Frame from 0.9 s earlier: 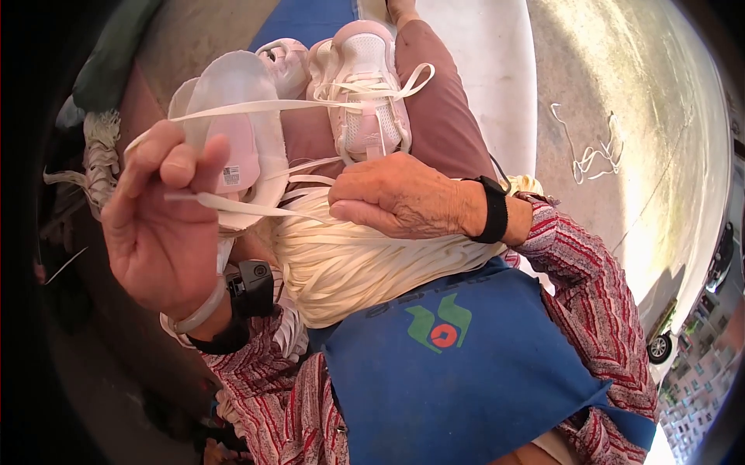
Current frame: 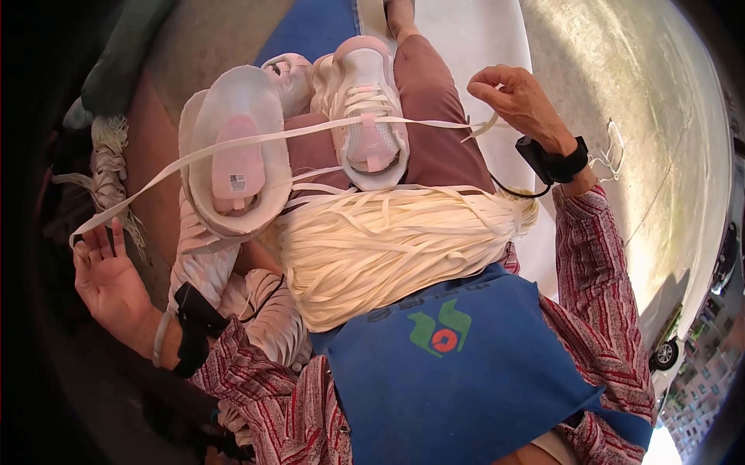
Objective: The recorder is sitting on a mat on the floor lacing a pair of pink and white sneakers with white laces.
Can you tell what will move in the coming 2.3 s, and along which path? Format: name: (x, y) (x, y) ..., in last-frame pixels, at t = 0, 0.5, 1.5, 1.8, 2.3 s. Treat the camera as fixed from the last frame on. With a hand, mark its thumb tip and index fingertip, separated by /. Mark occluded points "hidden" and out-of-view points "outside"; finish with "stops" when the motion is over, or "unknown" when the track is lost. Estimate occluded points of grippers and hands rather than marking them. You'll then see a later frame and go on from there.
white shoelace: (349, 121) (347, 119) (364, 109) (360, 110) (351, 125)
left hand: (80, 258)/(82, 248) (260, 114)/(273, 102) (349, 115)/(343, 110) (346, 124)/(333, 127) (310, 125)/(320, 111)
right hand: (474, 88)/(474, 90) (384, 112)/(387, 113) (400, 100)/(403, 105) (389, 116)/(389, 110) (382, 117)/(388, 114)

